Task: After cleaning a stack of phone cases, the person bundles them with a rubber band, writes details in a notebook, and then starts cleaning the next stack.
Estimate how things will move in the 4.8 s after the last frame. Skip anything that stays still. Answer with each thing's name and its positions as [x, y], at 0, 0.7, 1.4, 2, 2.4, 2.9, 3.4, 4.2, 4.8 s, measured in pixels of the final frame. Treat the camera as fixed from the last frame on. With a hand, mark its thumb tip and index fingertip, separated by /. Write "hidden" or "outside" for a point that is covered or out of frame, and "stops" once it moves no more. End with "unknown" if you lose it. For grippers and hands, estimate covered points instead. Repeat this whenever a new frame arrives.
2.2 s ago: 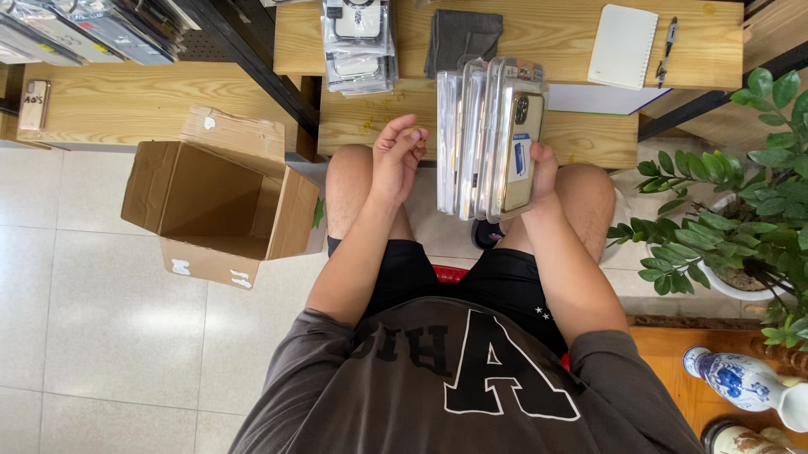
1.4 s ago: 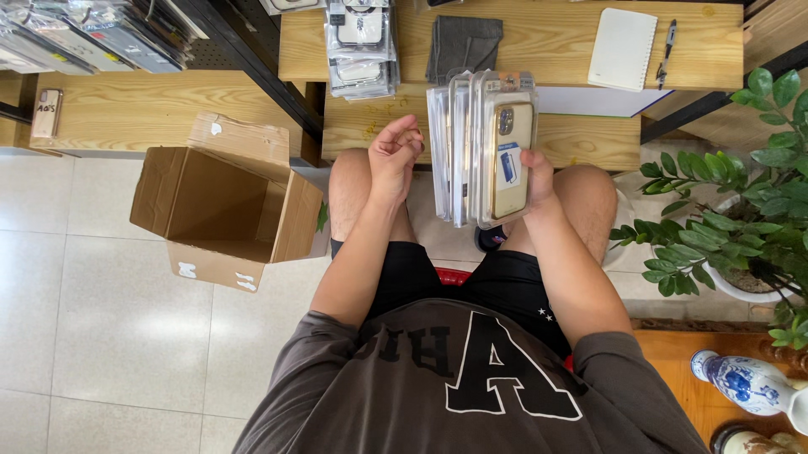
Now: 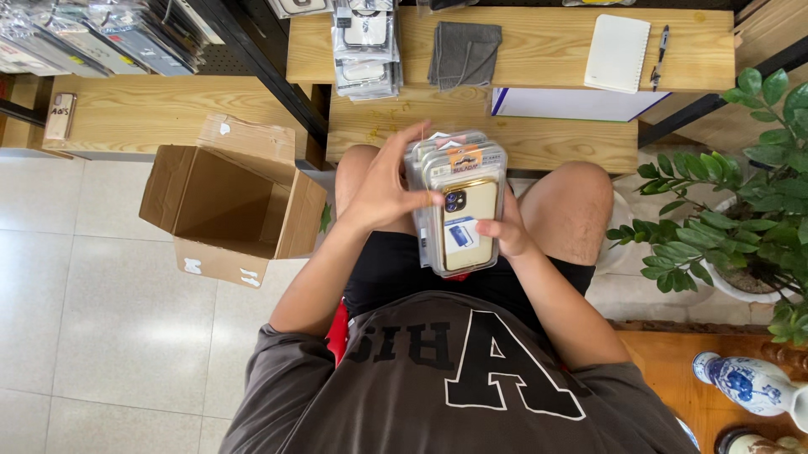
stack of packaged phone cases with a gold-rimmed case on top: [460, 204] [433, 251] [445, 240] [442, 251] [401, 233] [372, 205] [363, 192] [420, 152] [529, 84]
thin yellow rubber band: hidden hidden [450, 221] [456, 204] [424, 202] [381, 200] [375, 182] hidden hidden
left hand: [451, 211]/[429, 123] [436, 294]/[433, 207] [449, 286]/[438, 205] [449, 297]/[442, 235] [412, 262]/[373, 189] [390, 252]/[292, 191] [382, 249]/[319, 181] [419, 149]/[388, 125] [529, 90]/[504, 87]
right hand: [466, 234]/[468, 174] [457, 238]/[456, 192] [475, 227]/[478, 206] [491, 183]/[490, 167] [444, 235]/[443, 225] [416, 192]/[411, 176] [414, 190]/[401, 177] [431, 183]/[453, 129] [568, 92]/[582, 83]

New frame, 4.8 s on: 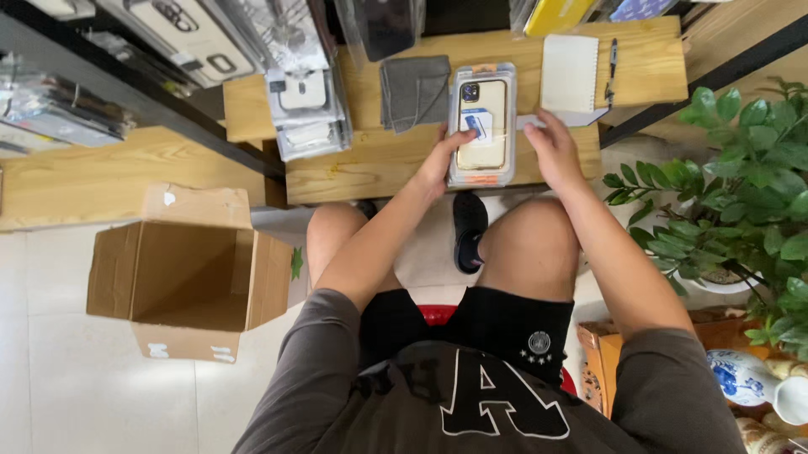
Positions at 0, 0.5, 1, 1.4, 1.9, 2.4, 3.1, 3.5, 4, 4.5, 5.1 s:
stack of packaged phone cases with a gold-rimmed case on top: [482, 125] [495, 96] [493, 82] stops
small white spiral notebook: [569, 73] [571, 88] [556, 132] [461, 153] [407, 135] [400, 133] [423, 167] [424, 184] [420, 185] [422, 191] [415, 188]
black and clear pen: [611, 72] [611, 72] [611, 72] [611, 72] [612, 63] [585, 111] [474, 122] [450, 139] [483, 167] [456, 189] [450, 191]
left hand: [483, 133]/[458, 122] [496, 96]/[457, 107] [473, 107]/[450, 112] [423, 135]/[472, 119] [362, 125]/[406, 85] [358, 122]/[401, 83] [373, 150]/[439, 106] [396, 165]/[440, 138] [389, 178]/[433, 125] [375, 171]/[439, 128] [367, 161]/[439, 126]
right hand: [524, 128]/[536, 112] [573, 115]/[567, 102] [579, 174]/[575, 163] [489, 185]/[479, 179] [596, 85]/[602, 73] [593, 148]/[582, 143] [438, 126]/[458, 105] [427, 145]/[437, 122] [428, 153]/[438, 149] [403, 161]/[416, 172] [397, 160]/[409, 174]

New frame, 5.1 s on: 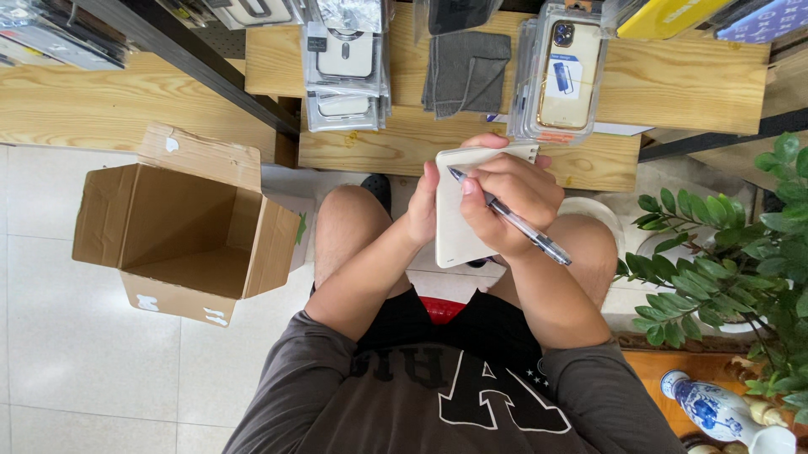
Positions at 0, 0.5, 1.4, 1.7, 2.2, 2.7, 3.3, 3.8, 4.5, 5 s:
black and clear pen: [510, 216] [512, 217] [519, 219] [516, 218] [528, 219] [529, 218] stops
right hand: [466, 178]/[473, 193] [464, 177]/[473, 195] [473, 178]/[483, 202] [473, 176]/[484, 200] [483, 179]/[492, 201] [481, 177]/[489, 200] [486, 178]/[494, 198] [483, 177]/[492, 196] [488, 175]/[496, 199] [490, 174]/[499, 203]

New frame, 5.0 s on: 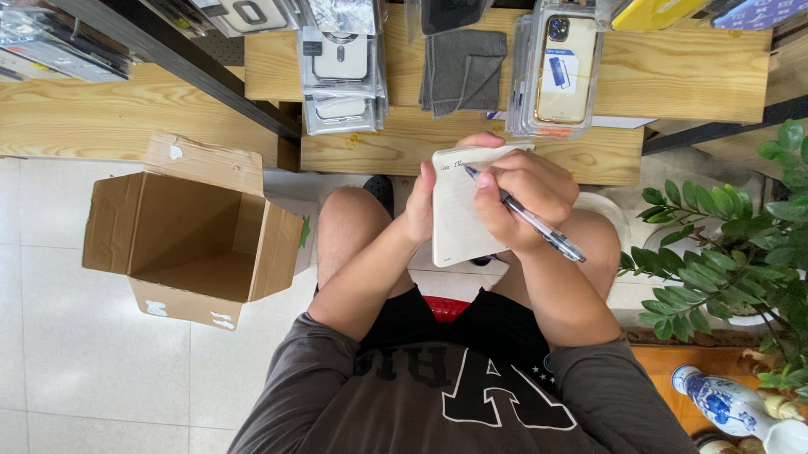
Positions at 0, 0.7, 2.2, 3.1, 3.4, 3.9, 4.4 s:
stack of packaged phone cases with a gold-rimmed case on top: [555, 68] [555, 68] [555, 68] [555, 68] [555, 68] [561, 81] [535, 73]
small white spiral notebook: [471, 204] [472, 205] [471, 201] [458, 174] [437, 151] [428, 155] [449, 161]
black and clear pen: [524, 212] [530, 213] [537, 204] [618, 170] [604, 129] hidden hidden
left hand: [421, 173]/[501, 148] [424, 176]/[503, 150] [420, 166]/[499, 141] [408, 141]/[471, 116] [381, 121]/[439, 89] [377, 122]/[430, 94] [417, 115]/[464, 97]
right hand: [483, 171]/[493, 199] [491, 168]/[502, 200] [494, 163]/[508, 193] [633, 131]/[647, 94] [600, 102]/[608, 118] [592, 113]/[577, 116] [591, 115]/[575, 121]

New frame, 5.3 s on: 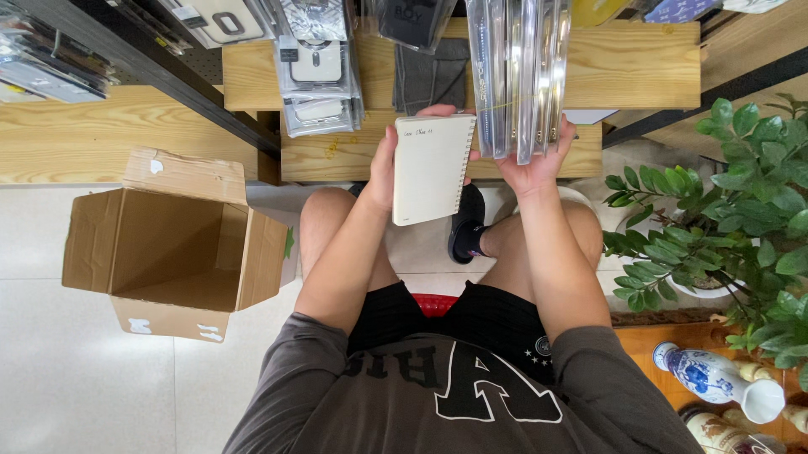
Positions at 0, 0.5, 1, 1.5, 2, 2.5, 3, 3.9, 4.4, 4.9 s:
stack of packaged phone cases with a gold-rimmed case on top: [519, 76] [527, 78] [532, 84] [531, 83] [536, 80] [542, 82] [533, 84] [521, 61] stops
small white spiral notebook: [432, 169] [429, 174] [430, 176] [430, 176] [432, 176] [430, 175] [422, 169] [407, 153] [427, 160] [432, 176]
black and clear pen: hidden hidden hidden hidden hidden hidden hidden [560, 108] [546, 160] [490, 170]
left hand: [389, 129]/[457, 114] [387, 137]/[452, 125] [384, 138]/[467, 128] [382, 139]/[468, 127] [386, 141]/[453, 127] [386, 132]/[461, 122] [374, 127]/[452, 114] [358, 114]/[417, 93] [381, 129]/[448, 99] [393, 162]/[457, 113]
right hand: [567, 115]/[524, 102] [575, 134]/[507, 95] [577, 133]/[519, 92] [577, 134]/[518, 93] [577, 135]/[519, 92] [558, 111]/[500, 84] [550, 118]/[521, 97] [537, 81]/[554, 92] [565, 153]/[507, 130] [450, 144]/[458, 151]

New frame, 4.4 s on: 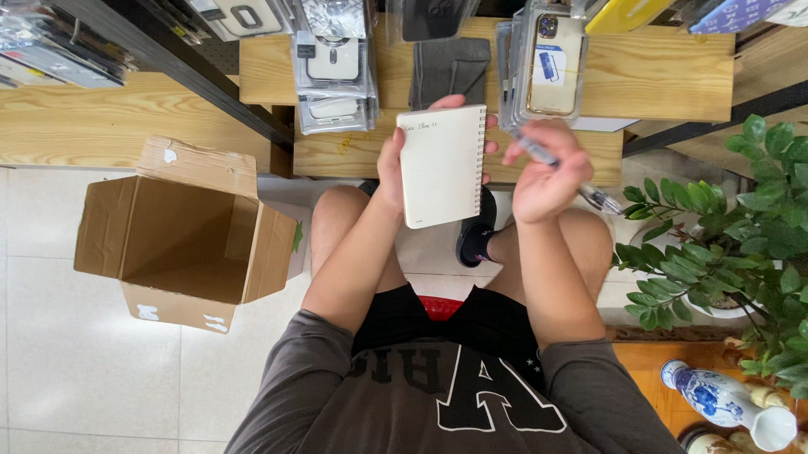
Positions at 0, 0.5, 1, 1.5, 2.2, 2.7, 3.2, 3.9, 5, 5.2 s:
small white spiral notebook: [442, 165] [446, 182] [444, 185] [444, 187] [442, 185] [445, 185] [445, 187] [446, 186] [445, 170] [445, 156]
black and clear pen: [566, 172] [507, 180] [500, 183] [504, 187] [503, 186] [507, 185] [509, 186] [514, 186] [486, 158] [508, 154]
left hand: [396, 132]/[467, 103] [407, 165]/[475, 117] [408, 167]/[477, 122] [407, 160]/[479, 121] [404, 160]/[479, 122] [407, 158]/[479, 124] [410, 158]/[480, 126] [408, 155]/[480, 124] [406, 127]/[461, 112] [390, 115]/[449, 96]
right hand: [587, 165]/[527, 137] [467, 151]/[475, 158] [460, 154]/[469, 164] [470, 155]/[473, 170] [466, 155]/[472, 171] [472, 152]/[480, 170] [477, 151]/[484, 174] [487, 149]/[493, 173] [469, 138]/[476, 161] [489, 140]/[493, 131]

